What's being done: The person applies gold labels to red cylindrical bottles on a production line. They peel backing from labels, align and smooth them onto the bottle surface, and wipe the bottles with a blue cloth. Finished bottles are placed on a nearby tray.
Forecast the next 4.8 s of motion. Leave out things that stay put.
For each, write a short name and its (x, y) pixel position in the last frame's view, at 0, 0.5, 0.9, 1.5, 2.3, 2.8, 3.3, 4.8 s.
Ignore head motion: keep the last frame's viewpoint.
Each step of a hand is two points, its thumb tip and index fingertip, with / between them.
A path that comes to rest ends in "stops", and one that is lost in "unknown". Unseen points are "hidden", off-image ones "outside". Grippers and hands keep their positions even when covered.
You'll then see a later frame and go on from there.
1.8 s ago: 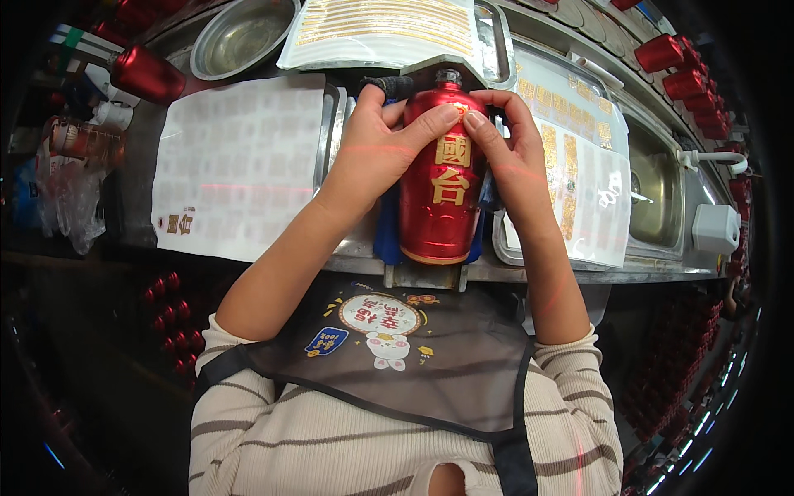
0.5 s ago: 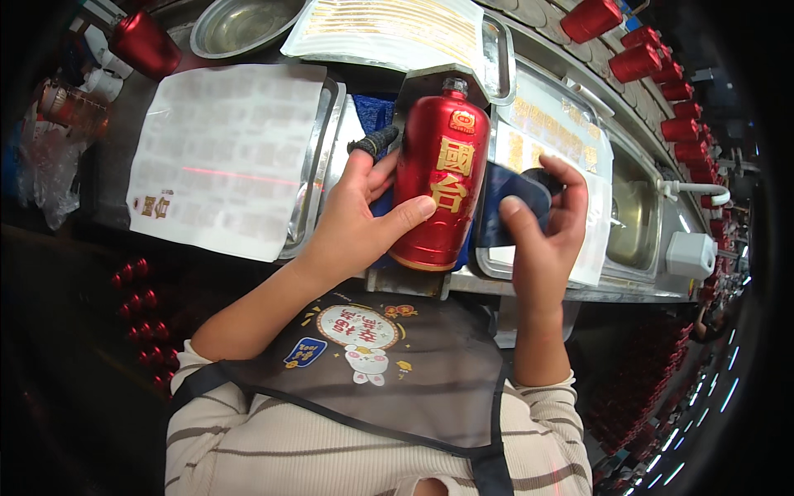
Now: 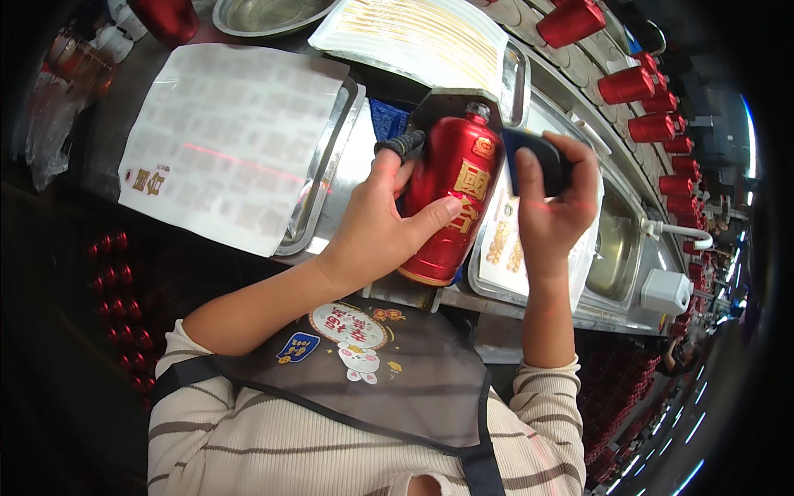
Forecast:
dark blue scraper: (533, 161) (477, 243) (491, 229) (475, 232) (482, 245) (485, 251) (481, 244) (470, 231)
left hand: (456, 205)/(415, 181) (436, 214)/(405, 189) (434, 237)/(436, 190) (410, 234)/(414, 201) (429, 228)/(426, 202) (442, 221)/(414, 199) (443, 185)/(413, 165) (437, 181)/(431, 154)
right hand: (511, 160)/(530, 143) (471, 262)/(473, 244) (504, 208)/(520, 205) (483, 221)/(499, 216) (487, 231)/(504, 222) (482, 237)/(501, 228) (478, 230)/(498, 222) (473, 221)/(488, 211)

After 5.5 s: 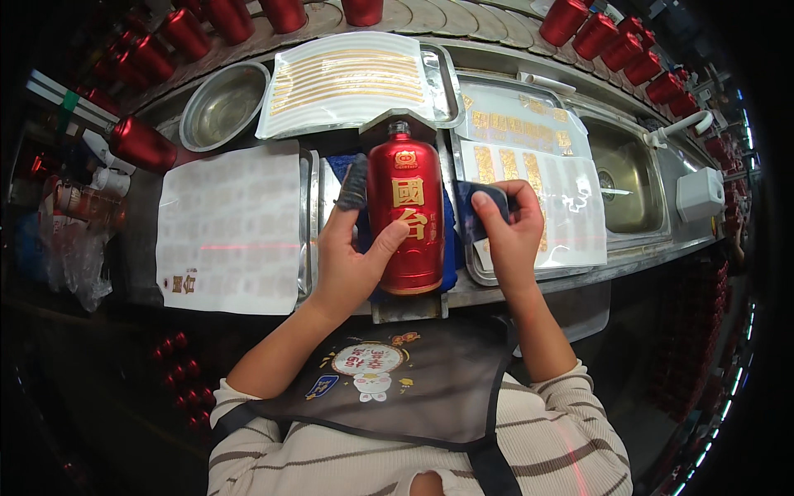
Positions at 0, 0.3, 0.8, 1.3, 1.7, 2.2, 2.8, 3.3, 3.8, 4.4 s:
dark blue scraper: (480, 208) (490, 219) (571, 250) (610, 251) (620, 215) (649, 210) (559, 301) (492, 294) (488, 287) (470, 292)
gold label strip with green emblem: (535, 177) (535, 177) (555, 213) (589, 212) (605, 194) (630, 180) (440, 274) (414, 257) stops
left hand: (408, 227)/(383, 180) (418, 249)/(413, 220) (365, 249)/(359, 206) (340, 242)/(331, 203) (323, 242)/(315, 206) (381, 180)/(383, 144) (383, 269)/(385, 218) (363, 246)/(355, 230) (369, 242)/(362, 223) (377, 244)/(361, 200)
right hand: (469, 201)/(478, 192) (494, 206)/(497, 195) (563, 224)/(594, 209) (598, 218)/(601, 224) (613, 198)/(622, 199) (643, 175)/(649, 175) (531, 250)/(538, 249) (470, 244)/(474, 250) (464, 240)/(467, 244) (456, 239)/(463, 210)

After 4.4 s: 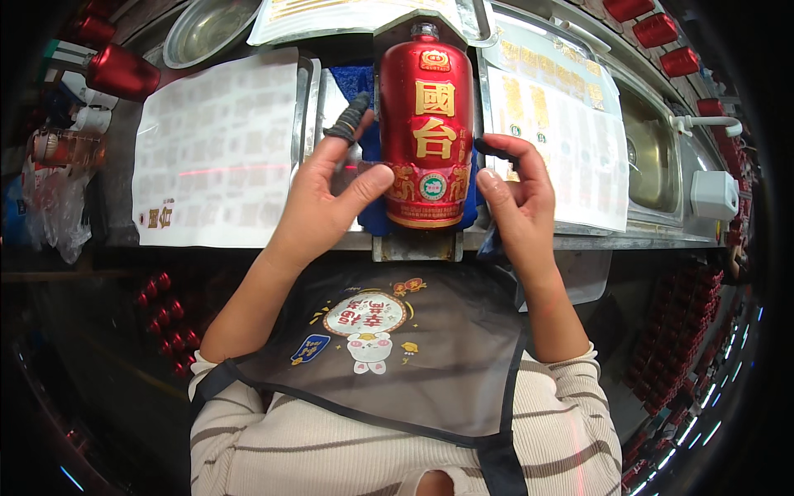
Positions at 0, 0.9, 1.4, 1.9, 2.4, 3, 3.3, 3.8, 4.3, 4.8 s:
dark blue scraper: (491, 238) (489, 239) (493, 235) (481, 241) (477, 238) (490, 254) (497, 251) (497, 255) (480, 204) (469, 196)
left hand: (386, 168)/(370, 117) (407, 178)/(391, 133) (425, 182)/(398, 126) (427, 178)/(399, 127) (439, 176)/(409, 135) (407, 198)/(390, 146) (401, 195)/(386, 140) (413, 199)/(391, 136) (423, 177)/(384, 126) (415, 196)/(383, 126)
right hand: (482, 173)/(490, 143) (463, 175)/(478, 135) (465, 174)/(477, 133) (454, 182)/(475, 135) (446, 175)/(474, 134) (460, 202)/(477, 138) (468, 196)/(479, 137) (472, 199)/(484, 144) (473, 197)/(497, 155) (458, 196)/(479, 171)

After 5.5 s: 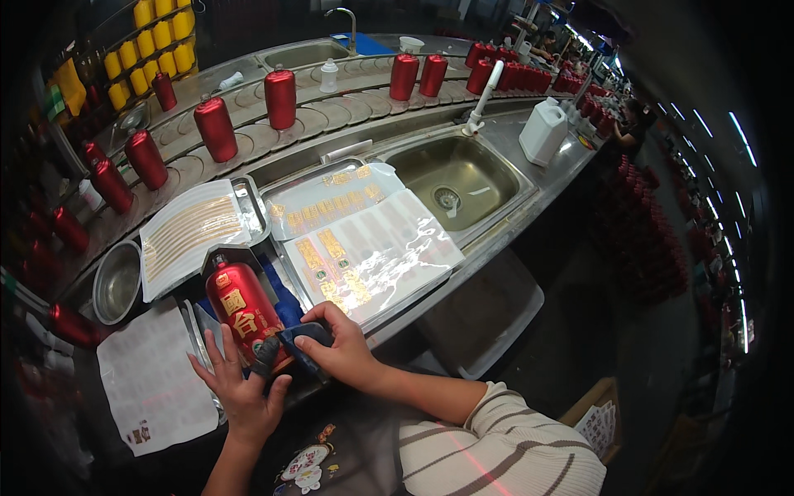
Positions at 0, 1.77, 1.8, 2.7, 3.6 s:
dark blue scraper: (304, 343) (288, 381) (288, 390) (335, 375) (336, 376)
left hand: (286, 376)/(266, 346) (260, 398)/(241, 364) (265, 395)/(242, 361) (258, 364)/(242, 339) (270, 362)/(246, 333)
right hand: (297, 340)/(305, 321) (307, 399)/(278, 400) (307, 394)/(278, 394) (298, 346)/(307, 338) (297, 346)/(309, 335)

